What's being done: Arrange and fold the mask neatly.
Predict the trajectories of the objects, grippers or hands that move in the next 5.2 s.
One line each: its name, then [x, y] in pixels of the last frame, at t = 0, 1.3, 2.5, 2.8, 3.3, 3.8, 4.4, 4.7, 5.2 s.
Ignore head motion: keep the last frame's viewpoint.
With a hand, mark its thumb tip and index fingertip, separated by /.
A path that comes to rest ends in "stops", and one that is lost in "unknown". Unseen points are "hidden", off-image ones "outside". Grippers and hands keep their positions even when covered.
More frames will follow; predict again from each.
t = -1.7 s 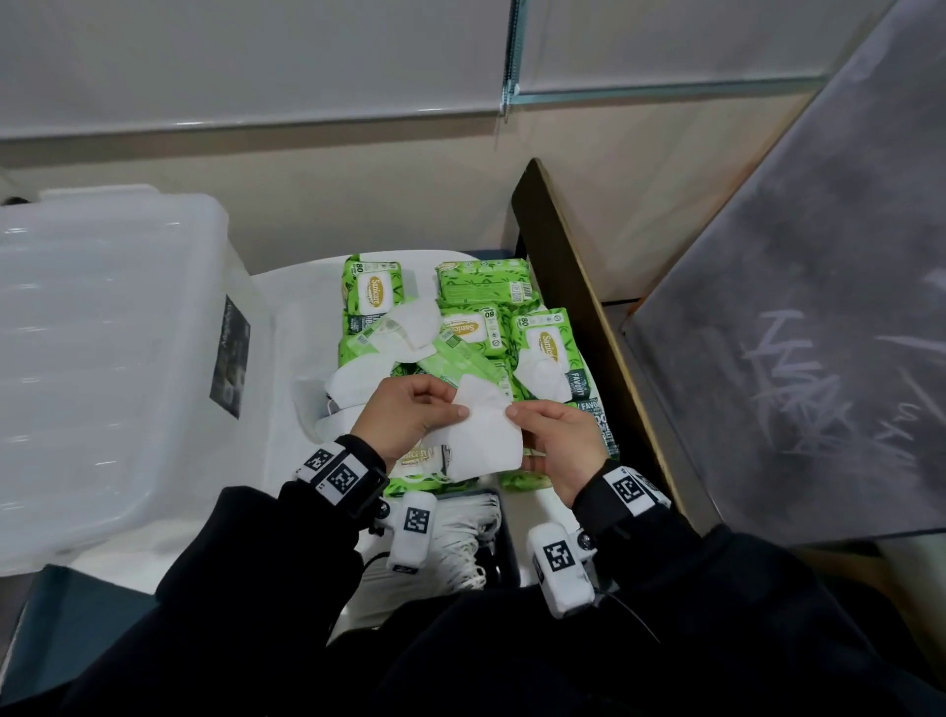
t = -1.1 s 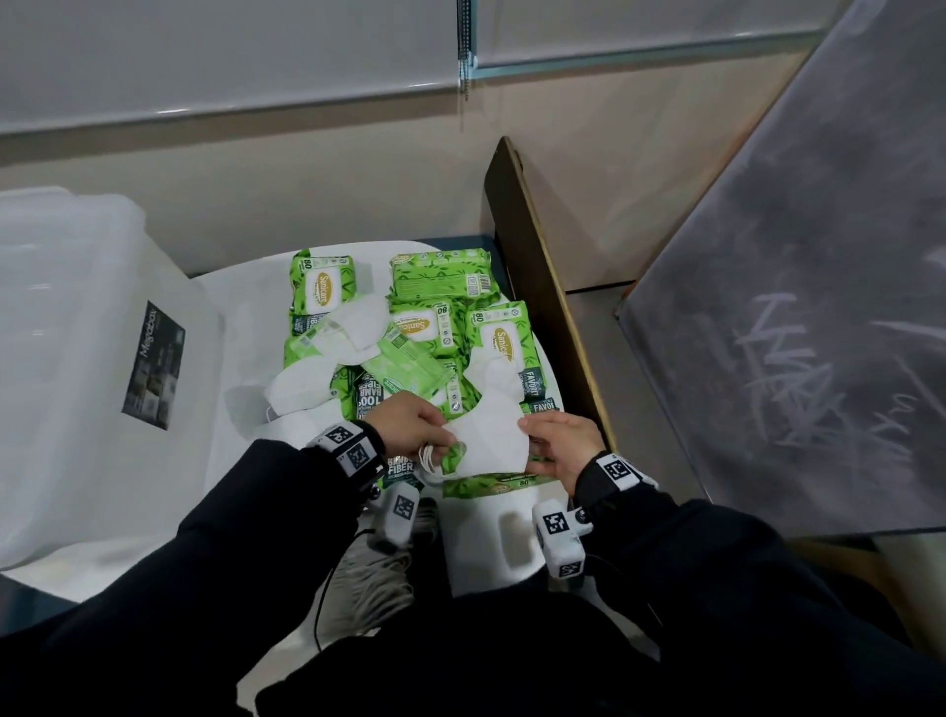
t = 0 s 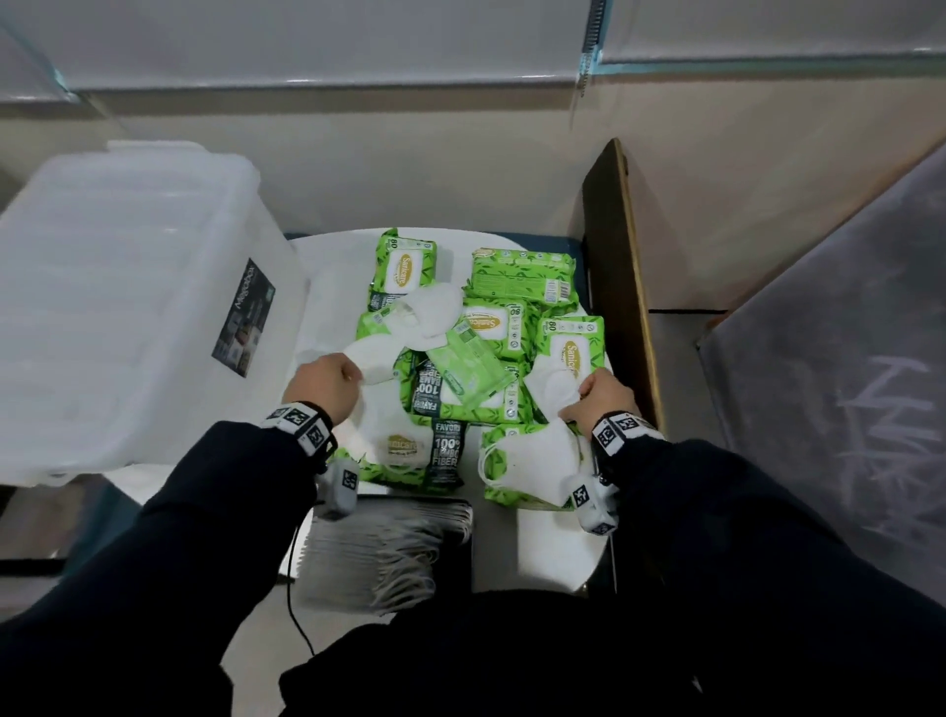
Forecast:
white folded face mask: [553, 387] [402, 409] [464, 417] [502, 422] [545, 462] [538, 459] [537, 460] [537, 462] [529, 462]
left hand: [348, 381]/[359, 383] [348, 420]/[355, 420] [440, 379]/[431, 386] [487, 375]/[481, 386] [522, 464]/[518, 448] [510, 452]/[500, 454] [509, 443]/[498, 447] [519, 443]/[511, 431] [481, 402]/[480, 402]
right hand: [558, 414]/[580, 397] [419, 380]/[399, 393] [477, 407]/[482, 407] [523, 417]/[528, 417] [571, 455]/[574, 458] [573, 462]/[580, 463] [575, 466]/[585, 468] [568, 457]/[579, 455] [541, 429]/[542, 429]

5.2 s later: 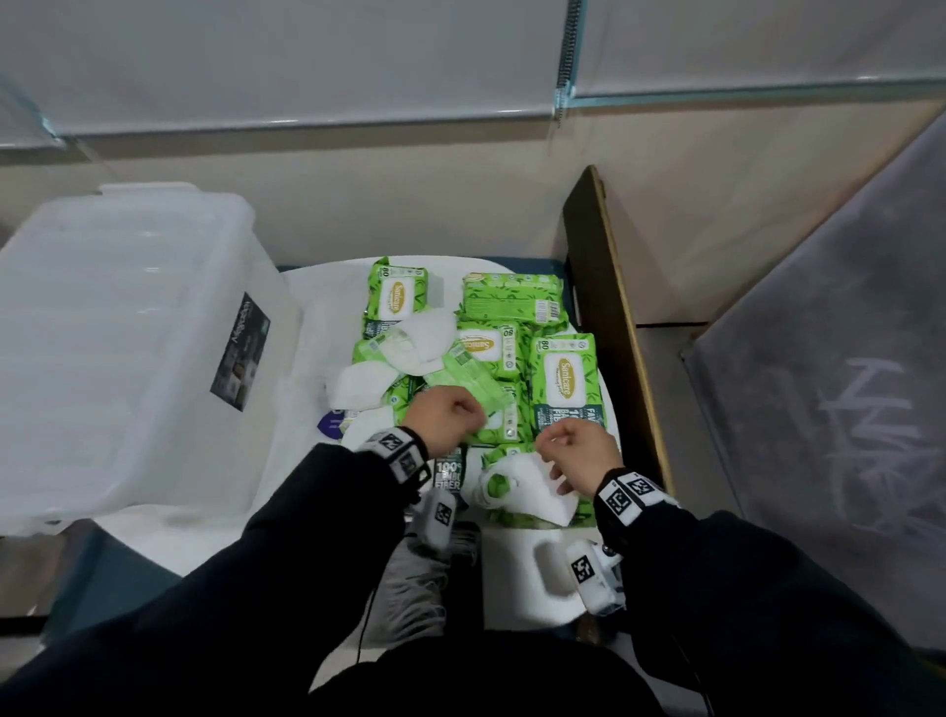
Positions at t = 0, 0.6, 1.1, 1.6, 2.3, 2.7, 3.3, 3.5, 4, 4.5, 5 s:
white folded face mask: [427, 333] [425, 330] [403, 356] [425, 408] [400, 445] [451, 455] [519, 484] [546, 489] [558, 491] [556, 484] [548, 479]
white folded face mask: [367, 427] [372, 440] [318, 388] [314, 391] [400, 440] hidden hidden hidden hidden hidden hidden
left hand: [482, 424]/[481, 424] [360, 441]/[346, 428] [306, 389]/[307, 396] [313, 393]/[308, 397] [388, 406]/[382, 392] [445, 424]/[440, 422] [513, 439]/[508, 451] [531, 475]/[518, 470] [534, 484]/[521, 484] [511, 491]/[511, 477] [498, 464]/[491, 456]
right hand: [542, 447]/[543, 447] [408, 382]/[413, 353] [419, 355]/[422, 336] [436, 387]/[433, 390] [429, 431]/[419, 417] [482, 442]/[486, 438] [550, 473]/[553, 471] [568, 476]/[567, 477] [576, 485]/[575, 486] [585, 477]/[589, 476] [578, 475]/[586, 476]

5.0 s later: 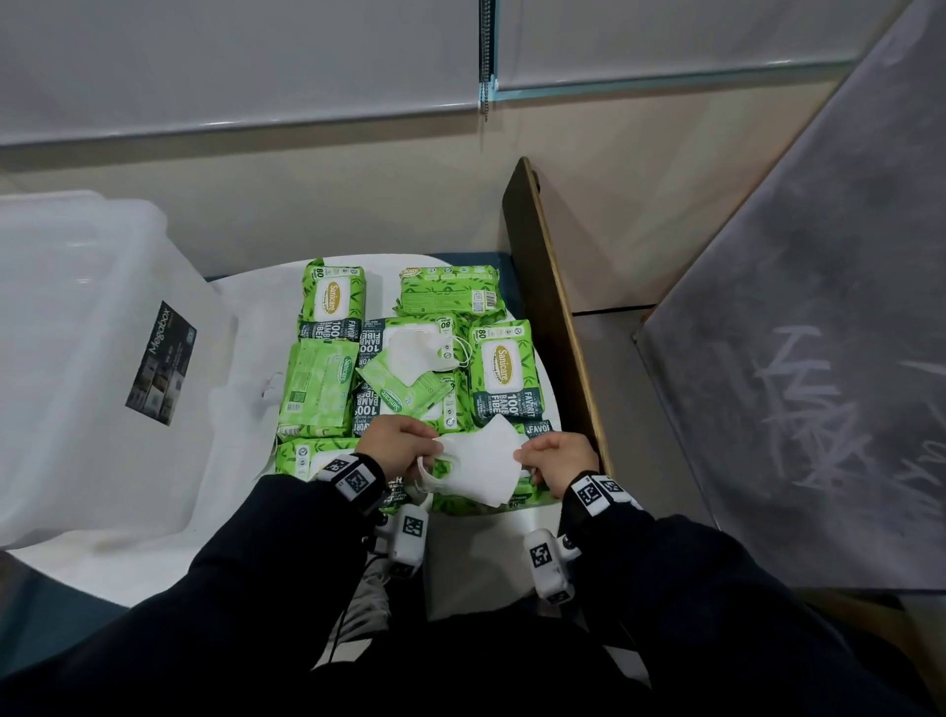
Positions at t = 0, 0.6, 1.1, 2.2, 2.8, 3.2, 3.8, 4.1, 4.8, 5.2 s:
white folded face mask: [482, 463] [478, 464] [488, 468] [492, 482] stops
white folded face mask: [412, 352] [412, 352] [412, 352] [394, 351] [334, 391] [350, 383] [347, 395] [333, 393] [358, 445] [406, 438]
white folded face mask: hidden hidden hidden [257, 422] [237, 393] [273, 394] [269, 337] hidden hidden hidden
left hand: [436, 454]/[430, 447] [422, 462]/[423, 451] [471, 471]/[478, 457] [288, 445]/[273, 453] [251, 380]/[247, 388] [260, 391]/[277, 391] [260, 327]/[267, 328] [343, 403]/[351, 406] [364, 421]/[368, 391] [401, 420]/[405, 398]
right hand: [516, 457]/[524, 458] [508, 464]/[519, 459] [501, 461]/[511, 456] [386, 375]/[387, 363] [347, 388]/[353, 390] [369, 371]/[378, 362] [381, 411]/[364, 374] [342, 416]/[380, 346] [396, 437]/[402, 424] [440, 425]/[443, 421]

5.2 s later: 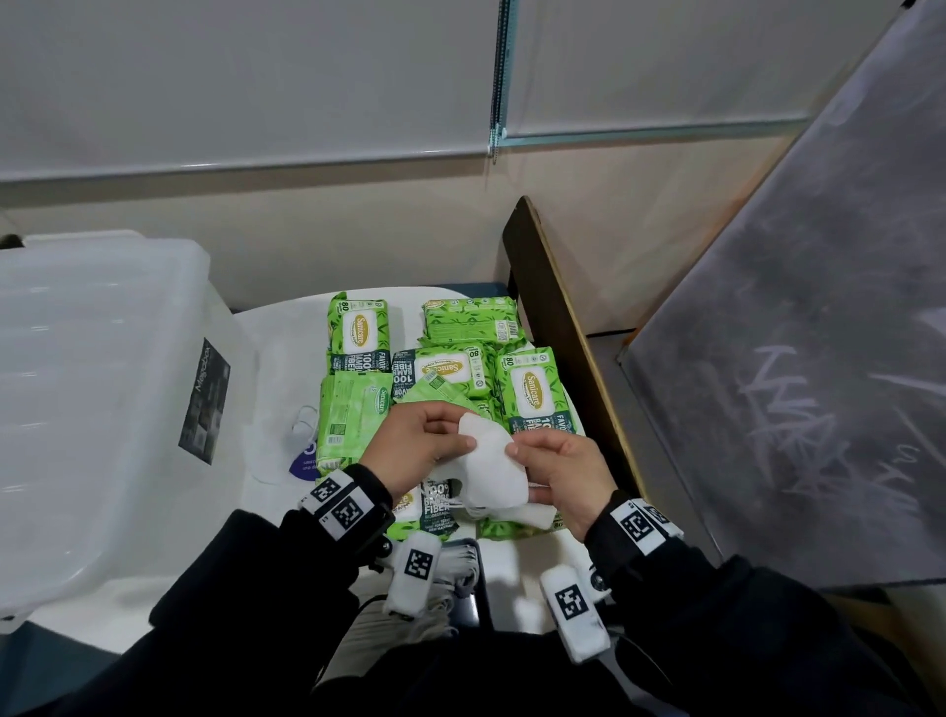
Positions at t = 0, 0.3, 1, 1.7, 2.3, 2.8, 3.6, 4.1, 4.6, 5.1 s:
white folded face mask: [488, 463] [515, 465] [542, 495] [537, 488] [541, 496] [525, 489] [500, 479] [500, 479] hidden hidden
white folded face mask: [272, 446] [272, 446] [272, 446] [272, 446] [272, 446] [272, 446] [284, 465] [312, 443] [398, 443] [520, 477]
left hand: [471, 446]/[473, 425] [493, 443]/[491, 425] [496, 504]/[491, 492] [477, 482]/[472, 475] [522, 494]/[530, 475] [284, 459]/[280, 442] [284, 508]/[290, 486] [319, 446]/[311, 451] [386, 448]/[379, 404] [479, 473]/[466, 485]
right hand: [509, 449]/[512, 445] [532, 447]/[529, 445] [560, 497]/[563, 490] [555, 486]/[562, 481] [537, 475]/[543, 468] [447, 427]/[445, 428] [360, 451]/[358, 451] [334, 443]/[342, 448] [404, 431]/[401, 428] [557, 461]/[560, 454]

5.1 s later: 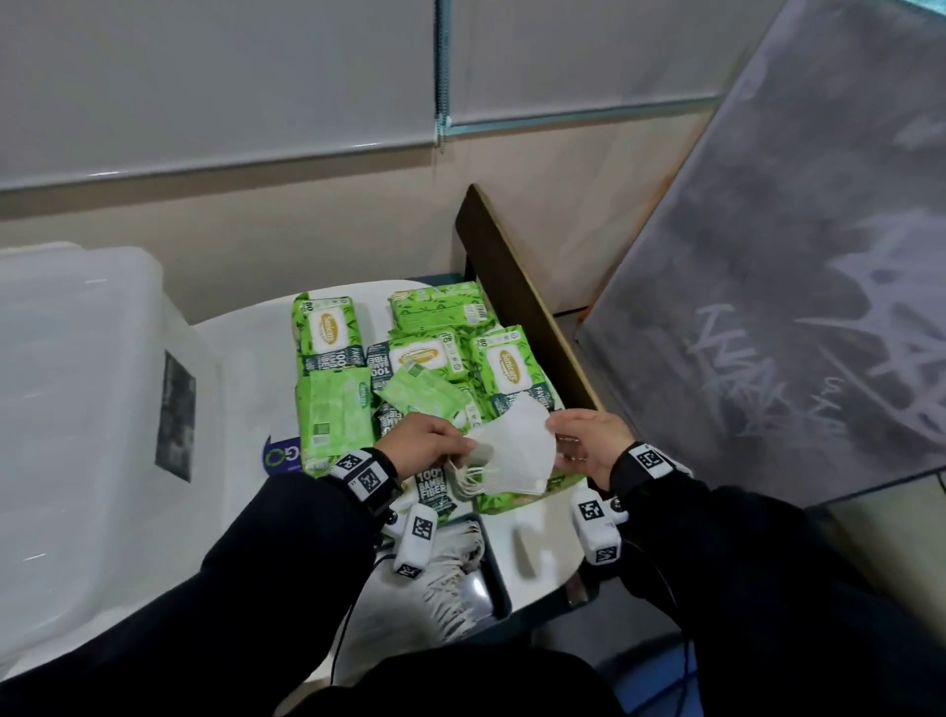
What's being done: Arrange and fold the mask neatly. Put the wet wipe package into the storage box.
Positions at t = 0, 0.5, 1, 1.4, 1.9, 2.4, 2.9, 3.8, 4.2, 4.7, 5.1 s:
white folded face mask: [513, 446] [521, 455] [522, 456] [524, 455] [522, 455] [490, 510] [477, 556] hidden hidden hidden hidden
dark tray of white masks: [421, 591] [421, 591] [421, 591] [421, 591] [421, 591] [421, 591] [421, 591] [419, 581] [451, 559] [432, 551] [432, 551]
translucent plastic storage box: [103, 480] [103, 480] [103, 480] [103, 480] [103, 480] [103, 480] [103, 480] [103, 480] [103, 480] [103, 480] [105, 455]
translucent plastic box lid: [67, 436] [67, 436] [67, 436] [67, 436] [67, 436] [67, 436] [67, 436] [67, 436] [67, 436] [67, 436] [44, 411]
left hand: [475, 448]/[464, 460] [470, 456]/[462, 462] [468, 457]/[463, 466] [504, 455]/[479, 432] [504, 455]/[493, 454] [461, 519]/[436, 517] [472, 578]/[459, 600] [369, 560]/[356, 562] [401, 516]/[386, 535] [139, 488]/[111, 461] [114, 446]/[125, 418]
right hand: [546, 426]/[547, 420] [545, 446]/[549, 443] [543, 445]/[548, 443] [528, 442]/[542, 431] [520, 452]/[531, 423] [498, 485]/[508, 466] [483, 545]/[496, 530] [483, 528]/[481, 542] [517, 499]/[516, 509] [348, 475]/[345, 473] [141, 497]/[173, 482]

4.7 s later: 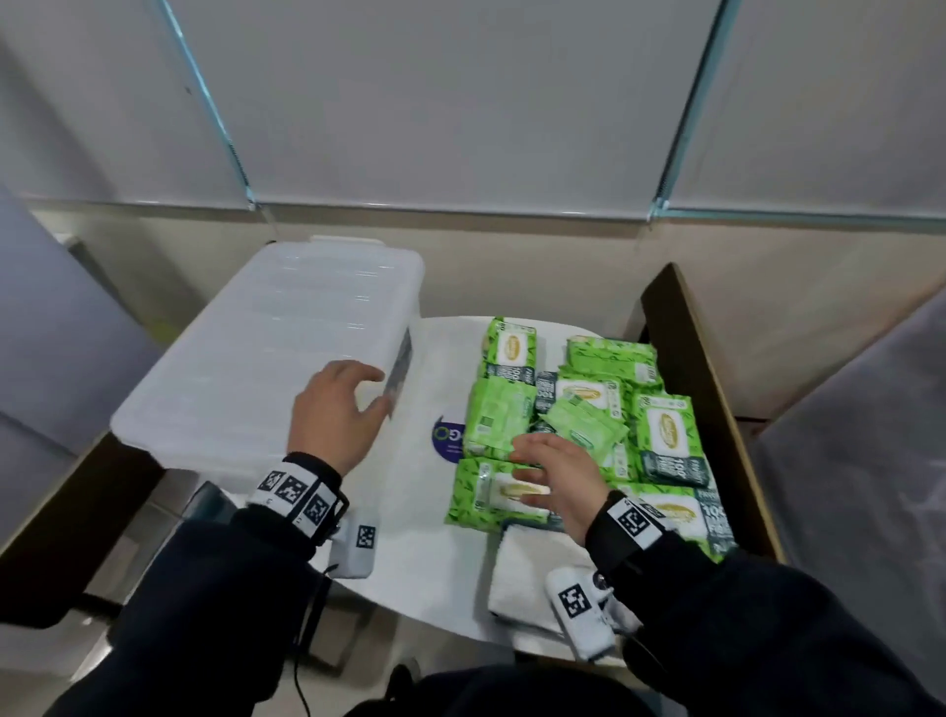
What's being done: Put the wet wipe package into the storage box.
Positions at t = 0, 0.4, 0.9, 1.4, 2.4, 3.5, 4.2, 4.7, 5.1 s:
translucent plastic storage box: [296, 407] [348, 387] [378, 378] [366, 386] [350, 389] [332, 390] [274, 378] [222, 316] [222, 316]
translucent plastic box lid: [281, 355] [334, 345] [374, 329] [395, 328] [379, 345] [363, 349] [340, 345] [425, 310] [443, 353]
left hand: [388, 397]/[379, 374] [387, 364]/[392, 352] [330, 391]/[326, 359] [223, 281]/[217, 259] [148, 314]/[140, 318] [258, 375]/[215, 347] [183, 335]/[187, 345] [296, 271]/[283, 264] [347, 314]/[357, 333]
right hand: [519, 447]/[514, 446] [380, 407]/[398, 407] [374, 376]/[408, 383] [418, 342]/[440, 336] [435, 323]/[450, 301] [459, 354]/[456, 362] [323, 399]/[361, 410] [416, 419]/[426, 421] [396, 365]/[424, 373]

